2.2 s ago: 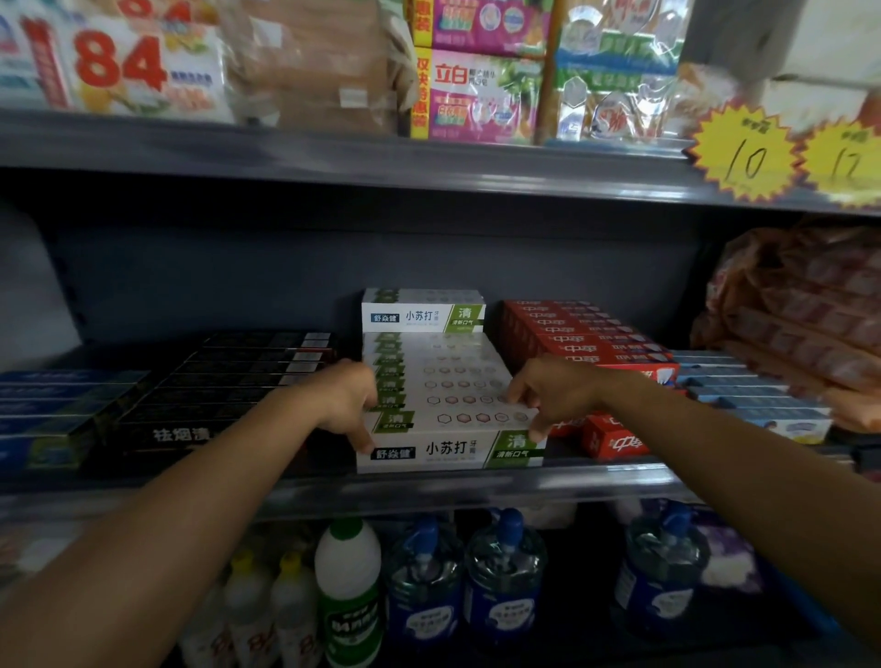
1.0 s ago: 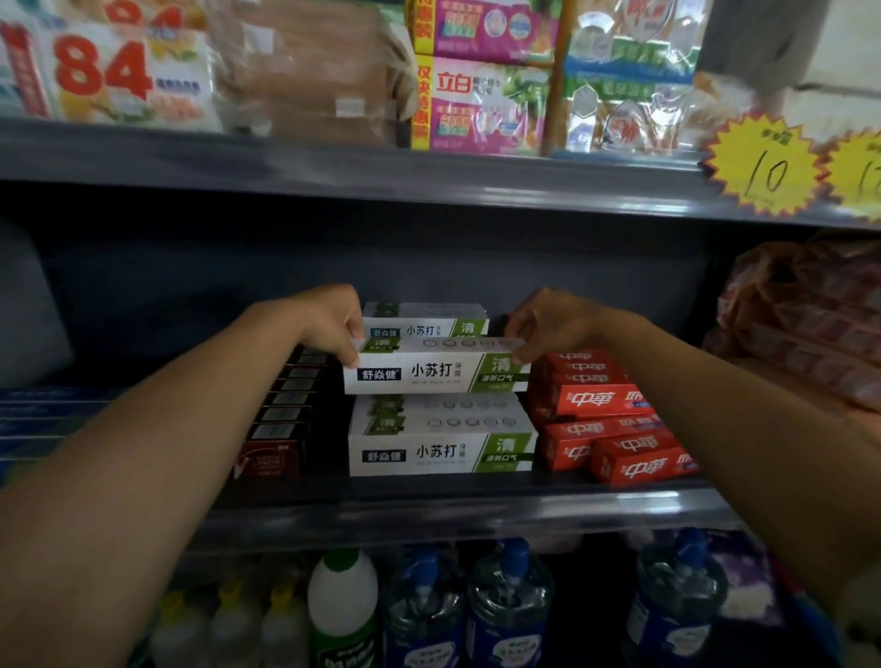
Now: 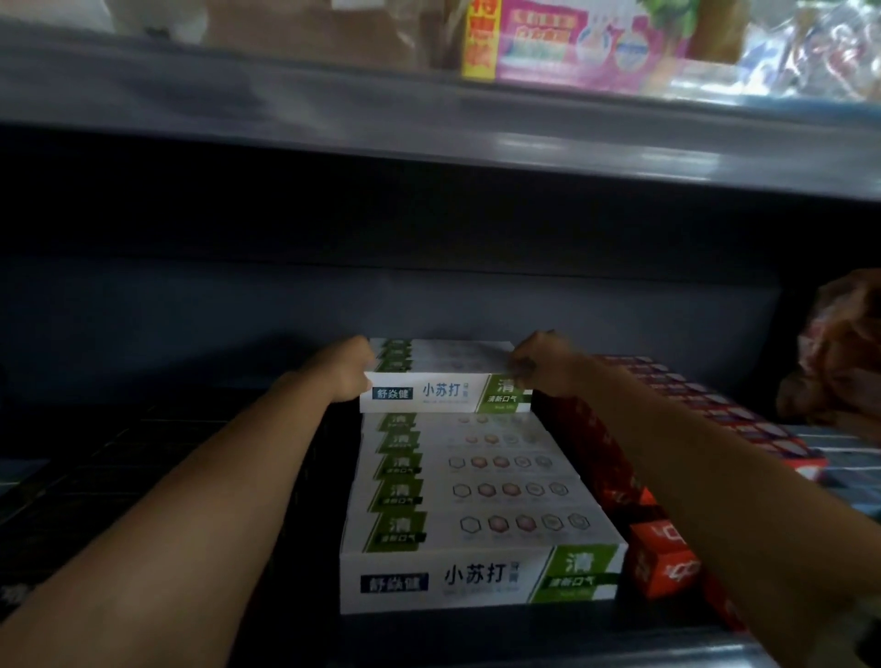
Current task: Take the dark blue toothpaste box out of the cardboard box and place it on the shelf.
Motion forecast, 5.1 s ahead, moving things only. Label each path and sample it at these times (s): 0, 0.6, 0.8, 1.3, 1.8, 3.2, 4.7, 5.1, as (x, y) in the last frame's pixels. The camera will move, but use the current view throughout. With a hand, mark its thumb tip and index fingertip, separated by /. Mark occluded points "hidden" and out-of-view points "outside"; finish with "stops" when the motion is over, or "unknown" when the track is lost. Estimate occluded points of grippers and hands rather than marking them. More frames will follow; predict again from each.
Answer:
red toothpaste box: hidden hidden hidden hidden hidden outside (837, 493) (808, 489)
left hand: (366, 385)/(368, 376) (407, 389)/(402, 394) (462, 500)/(456, 484) (428, 578)/(415, 549) (491, 547)/(492, 508) (702, 490)/(705, 489) (637, 486)/(644, 492) (645, 491)/(648, 494)
right hand: (520, 374)/(515, 371) (527, 390)/(516, 358) (546, 491)/(525, 444) (566, 556)/(532, 483) (586, 543)/(552, 478) (837, 474)/(804, 448) (749, 469)/(707, 453) (737, 467)/(697, 455)

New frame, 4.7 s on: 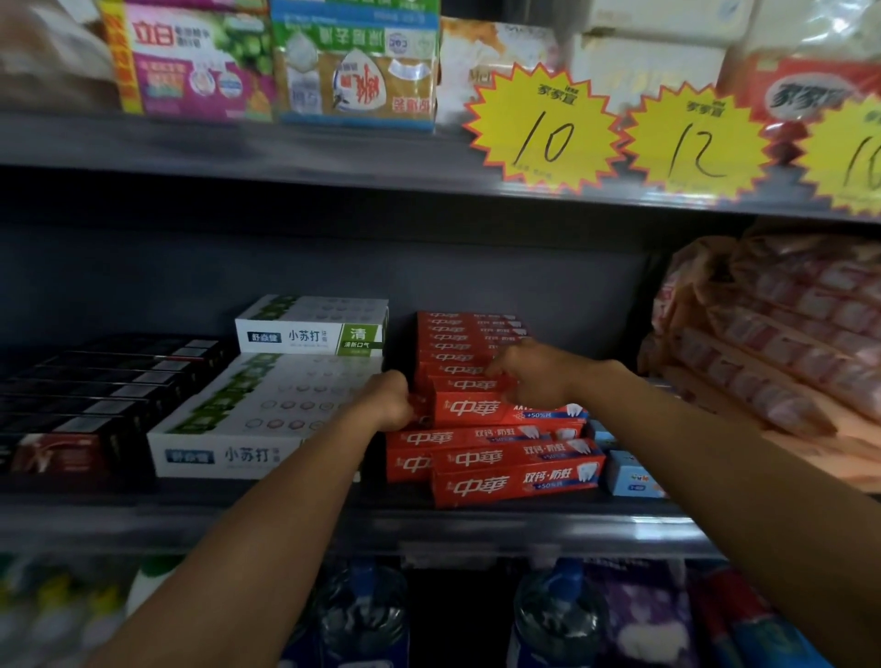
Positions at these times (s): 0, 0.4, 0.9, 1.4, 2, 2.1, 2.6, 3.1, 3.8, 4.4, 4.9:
left hand: (413, 407)/(416, 411) (418, 411)/(422, 414) (421, 410)/(428, 410) (413, 392)/(423, 398) (453, 385)/(459, 383) (457, 389)/(469, 389) (484, 389)/(498, 402) (480, 392)/(493, 397) (467, 396)/(477, 394) (464, 396)/(474, 393) (423, 375)/(419, 374)
right hand: (498, 397)/(480, 386) (489, 395)/(470, 387) (491, 395)/(469, 383) (521, 382)/(500, 368) (603, 404)/(581, 395) (606, 408)/(585, 401) (609, 420)/(596, 425) (600, 420)/(576, 425) (585, 400)/(584, 408) (556, 406)/(556, 409) (581, 405)/(570, 403)

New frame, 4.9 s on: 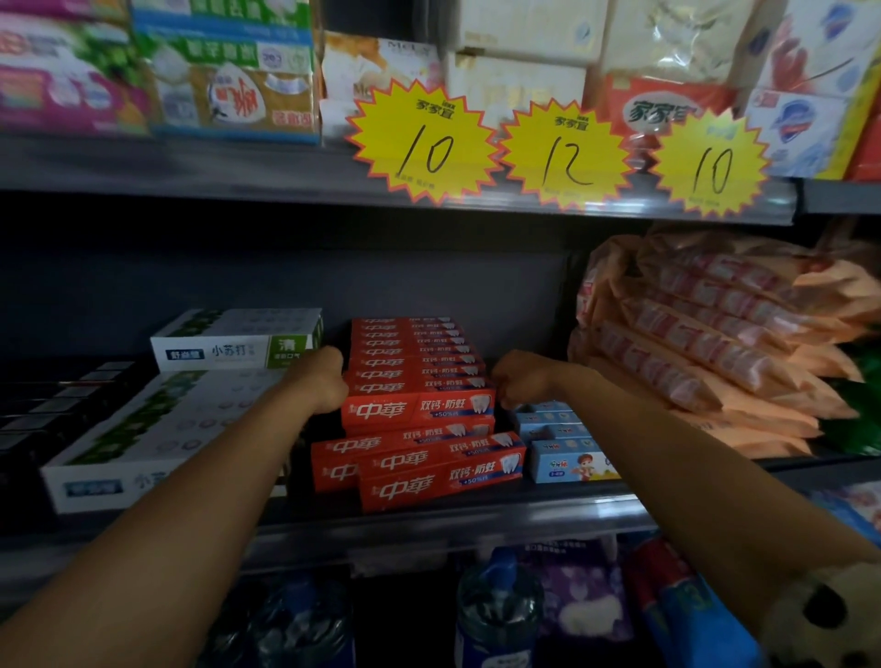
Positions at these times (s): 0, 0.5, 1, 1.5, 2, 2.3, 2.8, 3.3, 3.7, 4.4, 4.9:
red toothpaste box: (443, 475) (443, 475) (443, 475) (443, 475) (430, 481) (431, 482) (429, 485) (424, 477) (424, 475) (404, 477) (404, 477)
red toothpaste box: (392, 446) (392, 446) (392, 446) (398, 454) (430, 454) (431, 454) (430, 456) (425, 450) (424, 449) (415, 451) (415, 451)
row of light blue toothpaste boxes: (564, 441) (564, 441) (564, 441) (564, 441) (564, 441) (564, 441) (564, 441) (564, 441) (564, 441) (564, 441) (587, 427)
left hand: (349, 382)/(344, 381) (359, 400)/(356, 400) (314, 421)/(324, 428) (321, 456)/(331, 456) (352, 446)/(362, 439) (355, 444)/(365, 434) (374, 478)/(378, 458) (356, 480)/(366, 458) (357, 475)/(366, 450) (394, 454)/(398, 431) (559, 446)/(559, 436)
right hand: (505, 400)/(497, 398) (496, 405)/(491, 402) (509, 410)/(505, 406) (483, 464)/(469, 442) (500, 437)/(486, 437) (501, 438)/(484, 440) (496, 471)/(488, 454) (494, 461)/(481, 440) (492, 462)/(489, 450) (519, 450)/(501, 422) (671, 443)/(645, 410)

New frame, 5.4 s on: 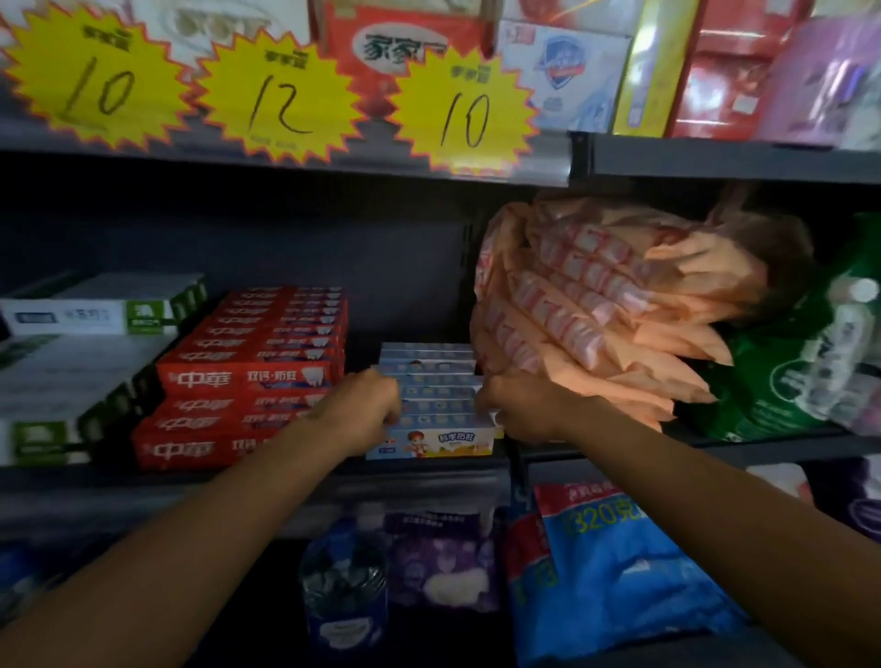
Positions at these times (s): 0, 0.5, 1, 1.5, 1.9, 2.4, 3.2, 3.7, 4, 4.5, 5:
row of light blue toothpaste boxes: (432, 402) (479, 392) (414, 391) (399, 389) stops
left hand: (378, 423)/(392, 421) (405, 426)/(397, 424) (396, 416)/(386, 414) (388, 396)/(379, 401) (373, 391)/(378, 387) (387, 386)/(401, 382) (378, 387)/(386, 379) (379, 389)/(384, 379) (377, 388)/(381, 381) (377, 382)/(382, 385) (397, 430)/(391, 415)
right hand: (497, 412)/(476, 406) (483, 416)/(486, 412) (469, 411)/(474, 409) (472, 403)/(463, 388) (478, 387)/(455, 386) (502, 385)/(490, 395) (487, 372)/(480, 381) (487, 378)/(480, 387) (489, 378)/(478, 386) (482, 379)/(475, 383) (494, 417)/(472, 397)

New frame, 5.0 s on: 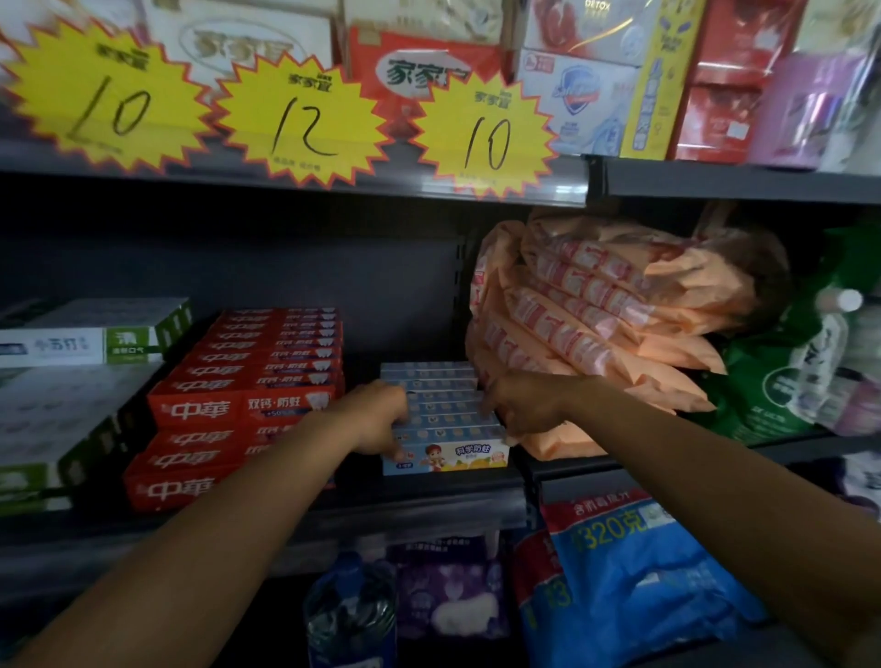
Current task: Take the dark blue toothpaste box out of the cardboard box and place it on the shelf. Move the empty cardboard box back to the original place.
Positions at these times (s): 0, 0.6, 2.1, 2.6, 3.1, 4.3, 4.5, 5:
left hand: (407, 453)/(400, 439) (380, 383)/(383, 377) (384, 381)/(388, 378) (388, 375)/(392, 374) (382, 375)/(388, 373) (388, 394)/(387, 409) (374, 435)/(374, 440) outside
right hand: (504, 435)/(478, 415) (486, 389)/(475, 392) (481, 371)/(474, 369) unknown

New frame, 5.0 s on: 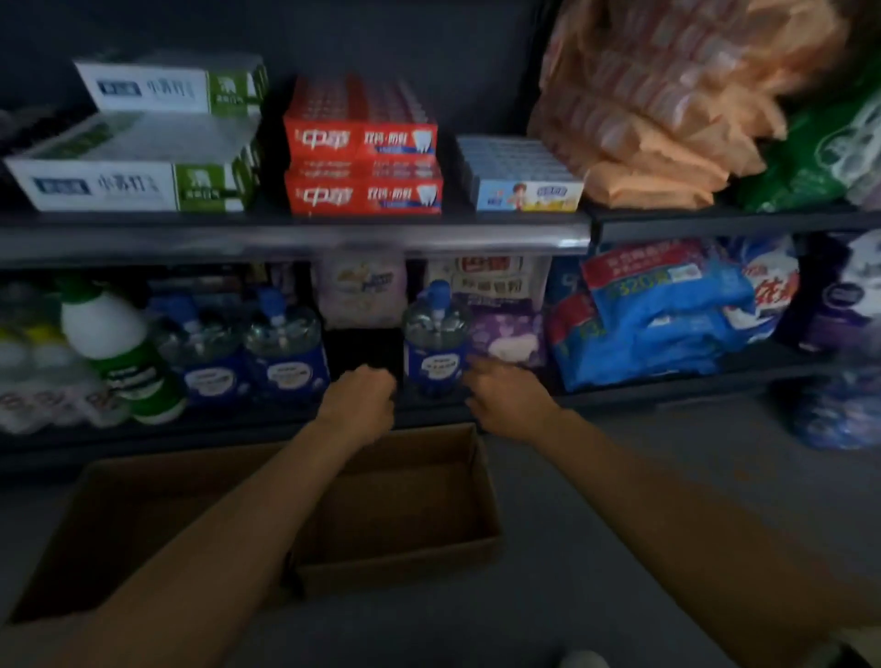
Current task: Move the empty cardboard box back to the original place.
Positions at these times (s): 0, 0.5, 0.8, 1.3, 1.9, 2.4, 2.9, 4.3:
empty brown cardboard box: (396, 507) (394, 501) (396, 504) (427, 496) (425, 498) (466, 492) (861, 238) hidden
left hand: (386, 400)/(385, 403) (358, 484)/(355, 482) (362, 483)/(359, 463) (350, 470)/(335, 441) (329, 463)/(330, 471) (348, 438)/(345, 459) (533, 75)/(492, 153) unknown
right hand: (470, 397)/(466, 380) (467, 456)/(480, 448) (482, 470)/(487, 456) (507, 466)/(512, 451) (506, 450)/(506, 462) (569, 443)/(562, 459) outside unknown

